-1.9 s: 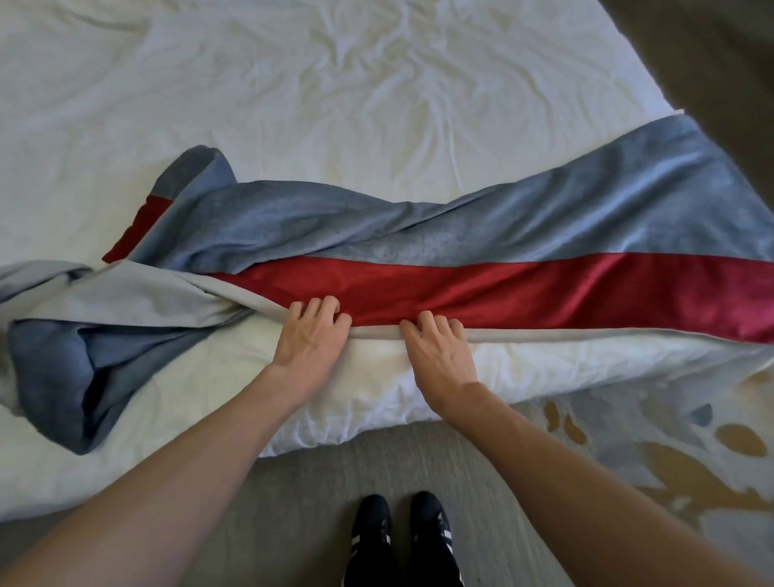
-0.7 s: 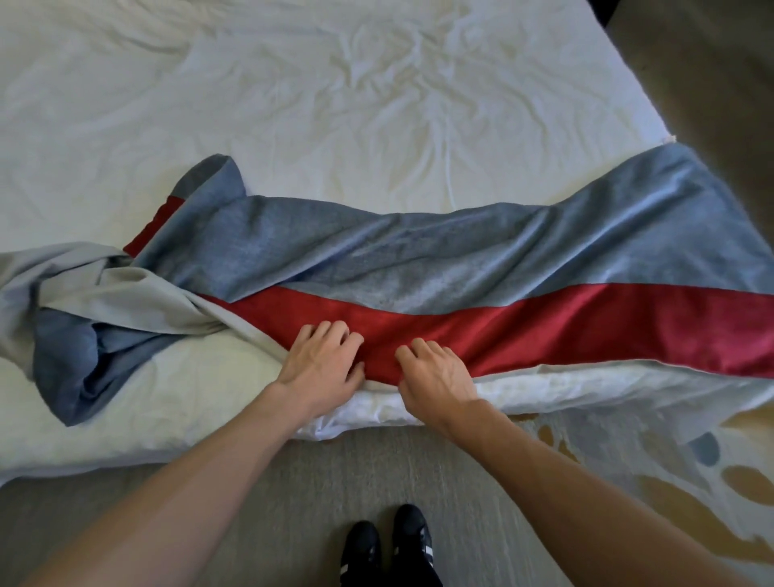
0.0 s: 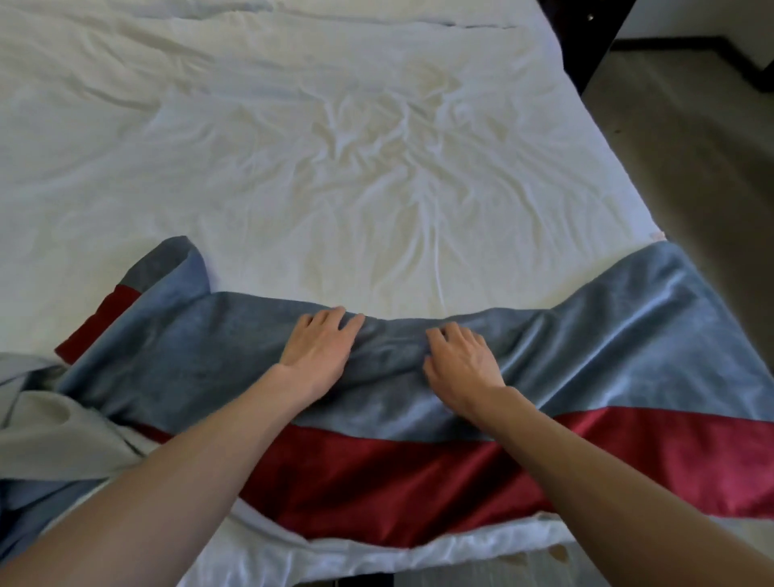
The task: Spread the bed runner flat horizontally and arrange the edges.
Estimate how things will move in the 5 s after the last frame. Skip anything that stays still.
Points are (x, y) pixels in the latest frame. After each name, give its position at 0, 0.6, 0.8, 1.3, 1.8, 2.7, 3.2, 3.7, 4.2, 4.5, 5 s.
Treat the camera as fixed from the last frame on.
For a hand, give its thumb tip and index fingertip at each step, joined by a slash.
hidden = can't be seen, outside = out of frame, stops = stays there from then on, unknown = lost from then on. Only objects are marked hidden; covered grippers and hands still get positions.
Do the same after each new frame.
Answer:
blue-grey bed runner with red stripe: (393, 405) (375, 405) (378, 407) (362, 363) (364, 371) (384, 381) (315, 392) (315, 392) (298, 383) (284, 376) (187, 402)
left hand: (345, 337)/(360, 302) (344, 319)/(331, 313) (344, 295)/(333, 299) (278, 229)/(273, 234) (320, 242)/(314, 232) (339, 245)/(333, 231) (206, 251)/(200, 235) (24, 331)/(26, 314) (11, 369)/(12, 369) outside outside
right hand: (430, 351)/(431, 339) (408, 326)/(405, 317) (413, 311)/(409, 315) (375, 234)/(361, 221) (375, 235)/(373, 236) (416, 250)/(415, 238) (285, 261)/(281, 237) (115, 289)/(130, 273) (153, 304)/(172, 253) (131, 280)/(142, 266) outside

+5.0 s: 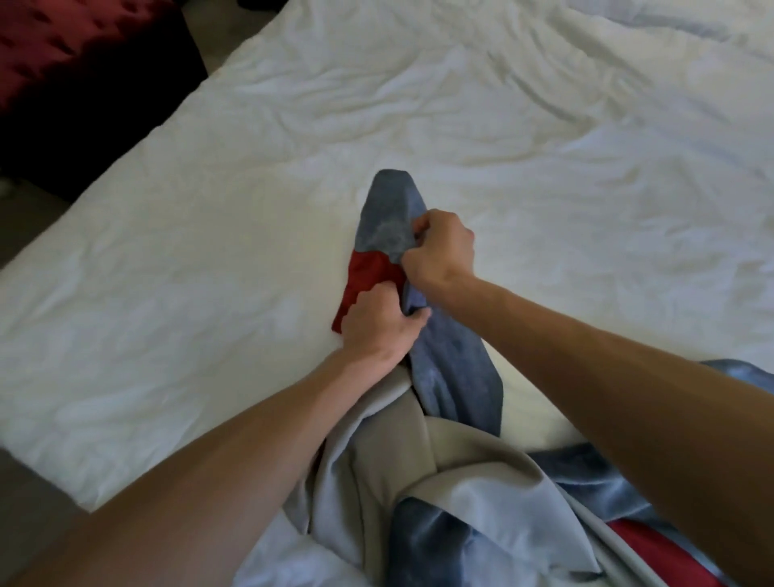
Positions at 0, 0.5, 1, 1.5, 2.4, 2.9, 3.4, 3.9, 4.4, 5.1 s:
blue-grey bed runner with red stripe: (472, 448) (386, 391) (274, 353) (188, 344) (257, 384) (399, 438) (417, 559) outside outside (441, 529)
left hand: (434, 302)/(408, 307) (252, 255)/(241, 263) (107, 196)/(97, 206) (16, 201)/(13, 204) (248, 290)/(245, 259) (361, 441)/(362, 414) outside/(361, 543) outside (406, 585)/(413, 541) (409, 444)/(399, 436)
right hand: (422, 253)/(414, 241) (285, 270)/(299, 243) (161, 218)/(171, 207) (56, 222)/(83, 202) (285, 316)/(307, 282) (405, 482)/(430, 434) outside outside outside (444, 456)/(454, 454)

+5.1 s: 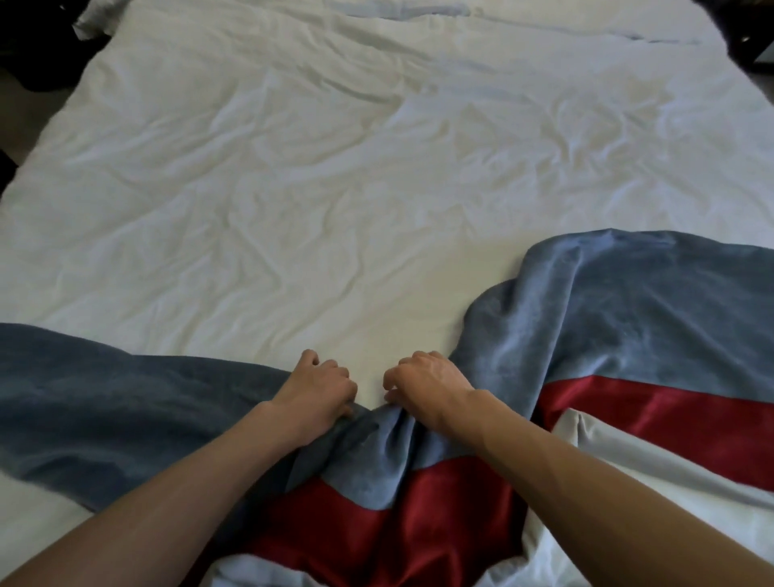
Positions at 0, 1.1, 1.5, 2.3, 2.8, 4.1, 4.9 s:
blue-grey bed runner with red stripe: (405, 442) (372, 365) (395, 362) (371, 357) (356, 329) (229, 305) (229, 305)
left hand: (355, 393)/(346, 395) (324, 268)/(310, 281) (339, 281)/(325, 282) (318, 254)/(324, 257) (268, 211)/(267, 212) (50, 351)/(48, 311) outside
right hand: (385, 387)/(394, 384) (378, 293)/(388, 301) (413, 312)/(413, 304) (360, 296)/(347, 283) (373, 259)/(385, 249) (106, 345)/(109, 308) outside/(9, 417)

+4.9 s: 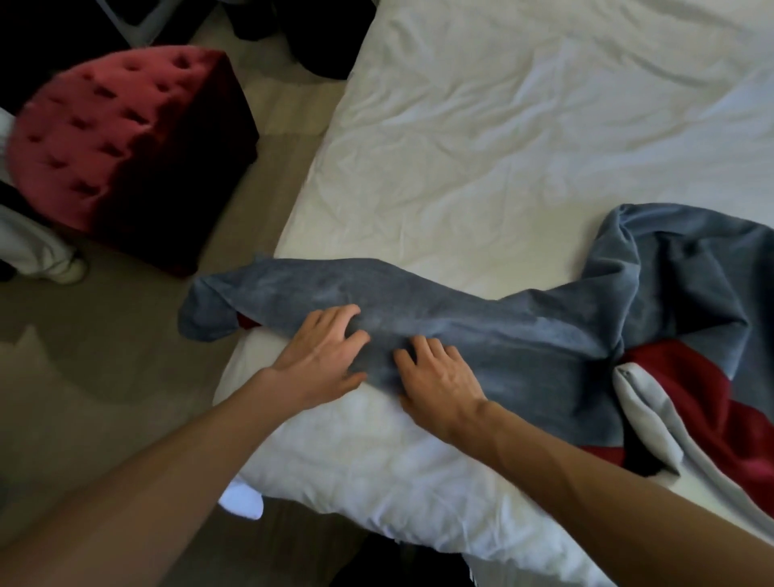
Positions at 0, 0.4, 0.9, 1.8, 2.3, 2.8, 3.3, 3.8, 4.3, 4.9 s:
blue-grey bed runner with red stripe: (556, 345) (536, 369) (462, 389) (516, 364) (486, 337) (448, 334) (440, 259) (415, 224) (404, 243) (355, 244)
left hand: (356, 379)/(352, 348) (310, 380)/(318, 371) (212, 389)/(215, 380) (323, 321)/(334, 298) (358, 292)/(353, 281) (367, 268)/(354, 271) (374, 182)/(355, 178) (351, 147)/(339, 150) (320, 172)/(316, 168) (269, 189)/(278, 171)
right hand: (401, 386)/(402, 359) (412, 411)/(398, 376) (309, 421)/(296, 401) (382, 343)/(377, 326) (399, 293)/(393, 287) (397, 251)/(393, 244) (409, 166)/(402, 161) (416, 159)/(412, 151) (388, 184)/(391, 146) (310, 139)/(317, 150)

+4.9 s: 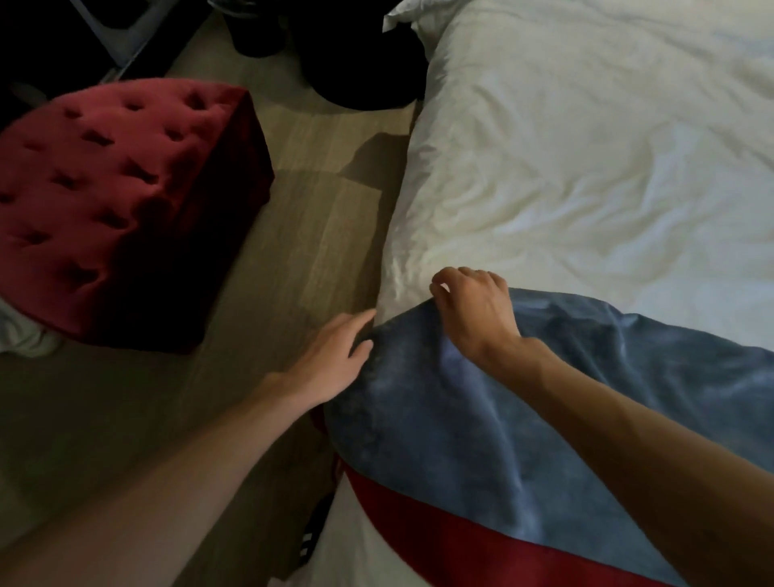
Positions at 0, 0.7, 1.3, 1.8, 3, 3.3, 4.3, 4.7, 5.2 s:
blue-grey bed runner with red stripe: (520, 448) (520, 432) (509, 437) (505, 411) (502, 420) (551, 435) (549, 460) (565, 485) (559, 470)
left hand: (373, 338)/(376, 304) (436, 321)/(445, 313) (412, 323)/(408, 322) (419, 291)/(421, 288) (394, 290)/(397, 265) (380, 366)/(384, 340) (369, 529)/(370, 479) (336, 509)/(348, 501) (322, 522)/(342, 508)
right hand: (436, 281)/(437, 287) (439, 337)/(453, 326) (439, 308)/(438, 308) (463, 262)/(456, 268) (454, 271)/(460, 246) (416, 389)/(421, 365) (399, 538)/(384, 505) (410, 572)/(398, 559) outside

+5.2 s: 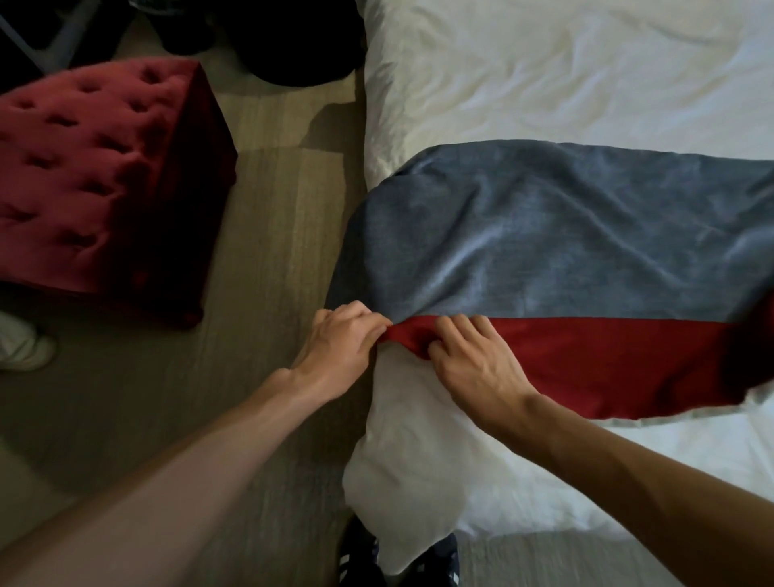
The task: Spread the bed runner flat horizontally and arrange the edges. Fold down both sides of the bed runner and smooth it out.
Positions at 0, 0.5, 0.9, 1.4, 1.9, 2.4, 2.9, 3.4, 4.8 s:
blue-grey bed runner with red stripe: (556, 272) (561, 272) (564, 273) (581, 293) (572, 305) (572, 305) (542, 308) (534, 261) (669, 261)
left hand: (380, 323)/(392, 318) (418, 365)/(403, 355) (391, 391)/(385, 386) (397, 440)/(389, 416) (416, 326)/(409, 283) (410, 229)/(409, 205) (415, 174)/(413, 178) (441, 104)/(438, 109) (531, 347)/(522, 314)
right hand: (459, 365)/(454, 364) (439, 349)/(436, 354) (432, 379)/(435, 379) (418, 412)/(429, 408) (451, 323)/(445, 306) (451, 223)/(452, 211) (469, 151)/(469, 162) (500, 104)/(502, 101) (566, 342)/(577, 335)

